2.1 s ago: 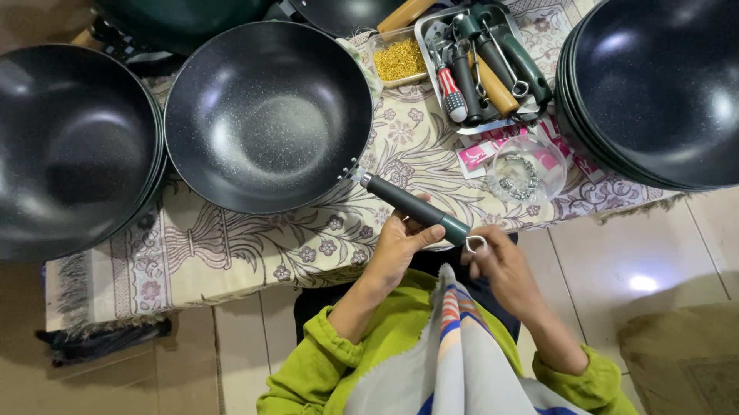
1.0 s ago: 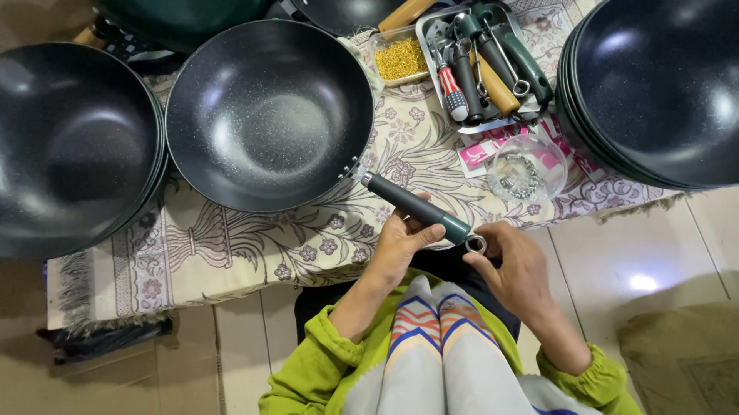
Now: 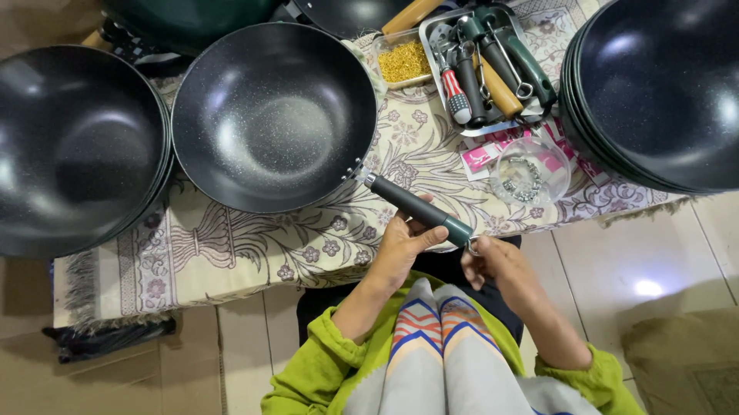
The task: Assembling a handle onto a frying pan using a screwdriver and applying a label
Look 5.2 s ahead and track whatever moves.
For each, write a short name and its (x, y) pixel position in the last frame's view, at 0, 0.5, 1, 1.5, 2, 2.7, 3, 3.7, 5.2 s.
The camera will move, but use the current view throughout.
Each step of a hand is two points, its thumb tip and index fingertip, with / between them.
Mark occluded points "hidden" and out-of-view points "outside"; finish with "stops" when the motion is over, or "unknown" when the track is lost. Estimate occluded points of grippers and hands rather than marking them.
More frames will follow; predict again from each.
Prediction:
left hand: (450, 230)/(434, 197) (451, 229)/(434, 196) (449, 228)/(434, 195) (449, 225)/(433, 193) (449, 226)/(433, 193) (450, 225)/(432, 193) (449, 226)/(431, 194) (436, 229)/(421, 199) (420, 141)/(419, 105)
right hand: (481, 239)/(466, 258) (481, 230)/(470, 263) (472, 242)/(475, 235) (456, 251)/(478, 224) (473, 231)/(469, 255) (480, 222)/(466, 251) (480, 225)/(464, 254) (472, 213)/(476, 216) (419, 132)/(418, 123)

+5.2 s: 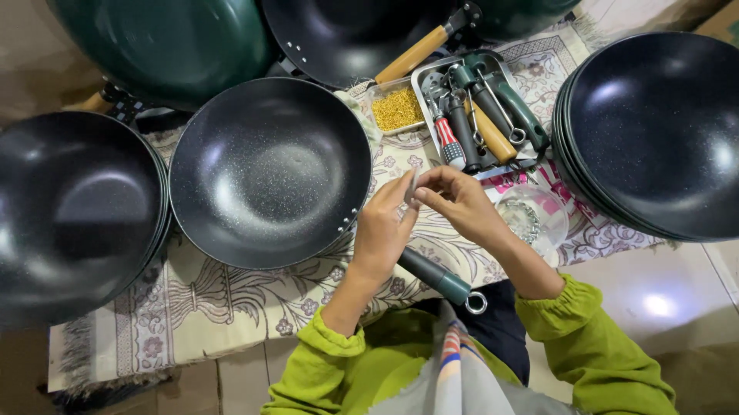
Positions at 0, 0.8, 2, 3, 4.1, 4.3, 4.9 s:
pink and white label tag: (411, 188) (373, 175) (371, 175) (377, 258) (421, 341) (426, 347) (430, 349)
small gold safety pin: hidden hidden hidden (401, 270) (436, 325) stops
left hand: (417, 202)/(414, 169) (368, 174)/(367, 168) (368, 176)/(372, 158) (401, 268)/(393, 254) (425, 346)/(412, 310) (429, 349)/(418, 313) (432, 351)/(424, 317)
right hand: (415, 194)/(415, 183) (396, 114)/(400, 117) (400, 102)/(398, 96) (403, 267)/(390, 262) (444, 329)/(442, 326) stops

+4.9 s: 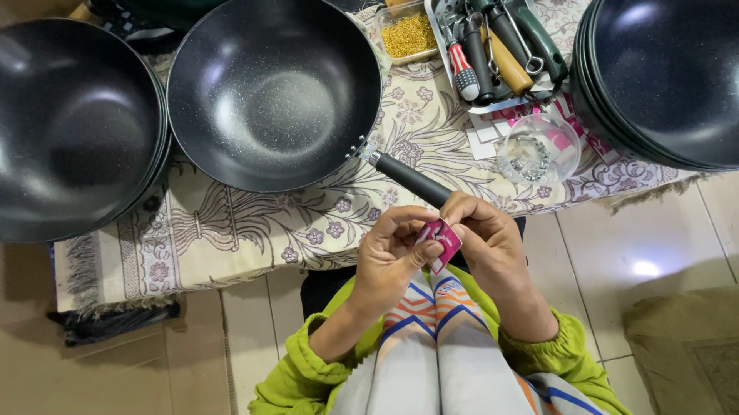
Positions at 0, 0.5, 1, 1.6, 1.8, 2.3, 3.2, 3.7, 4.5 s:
pink and white label tag: (439, 243) (438, 240) (436, 229) (437, 227) (435, 230) (437, 239) (408, 242) (424, 241) (431, 249)
small gold safety pin: (445, 221) (446, 219) (447, 221) (445, 222) (445, 220) (442, 230) (424, 231) (427, 240) (428, 241)
left hand: (441, 243)/(433, 213) (441, 240)/(436, 209) (434, 238)/(439, 205) (431, 238)/(442, 209) (435, 241)/(444, 212) (438, 237)/(442, 226) (401, 220)/(405, 231) (425, 230)/(423, 237) (423, 233)/(422, 239)
right hand: (453, 226)/(447, 226) (446, 228)/(447, 223) (449, 222)/(453, 216) (448, 224)/(453, 219) (445, 221)/(451, 218) (442, 229)/(446, 230) (433, 241)/(433, 228) (430, 247)/(431, 225) (431, 243)/(429, 231)

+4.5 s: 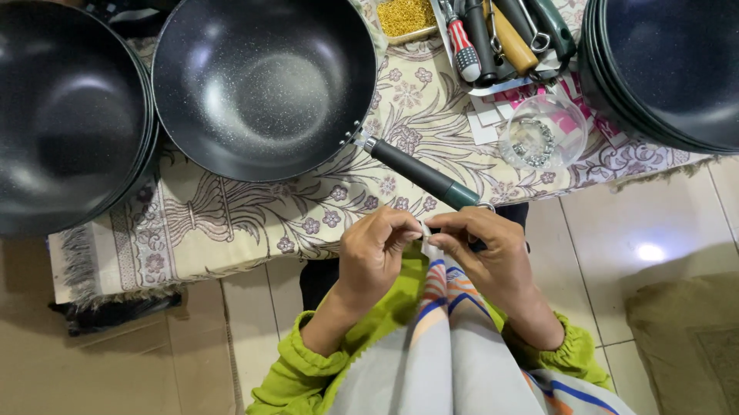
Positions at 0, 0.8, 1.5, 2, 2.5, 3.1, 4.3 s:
pink and white label tag: (428, 242) hidden hidden (466, 265) (476, 254) (493, 241) hidden
small gold safety pin: (425, 234) (420, 237) (445, 242) (461, 240) (470, 226) stops
left hand: (419, 226)/(419, 232) (429, 244)/(424, 218) (445, 243)/(445, 232) (468, 244)/(469, 235) (472, 227)/(468, 225) (476, 220)/(473, 225) (463, 231)/(461, 221)
right hand: (428, 236)/(426, 223) (421, 237)/(414, 232) (451, 242)/(443, 242) (474, 233)/(465, 241) (491, 225)/(492, 225) (485, 221)/(487, 207) (476, 222)/(478, 221)

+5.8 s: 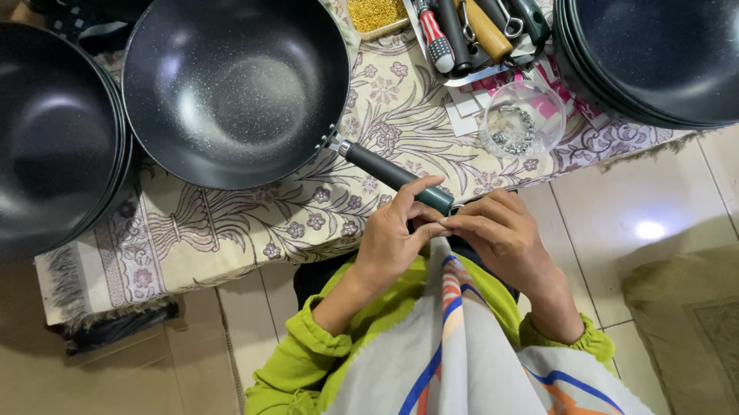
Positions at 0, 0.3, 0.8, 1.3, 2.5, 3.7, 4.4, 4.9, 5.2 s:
left hand: (449, 227)/(442, 176) (455, 232)/(447, 191) (450, 218)/(453, 208) (448, 214)/(449, 208) (444, 213)/(442, 209) (441, 214)/(439, 208) (446, 215)/(443, 212) stops
right hand: (451, 223)/(445, 222) (452, 222)/(452, 223) (457, 214)/(456, 219) (457, 214)/(472, 215) (452, 216)/(467, 225) (454, 214)/(455, 211) stops

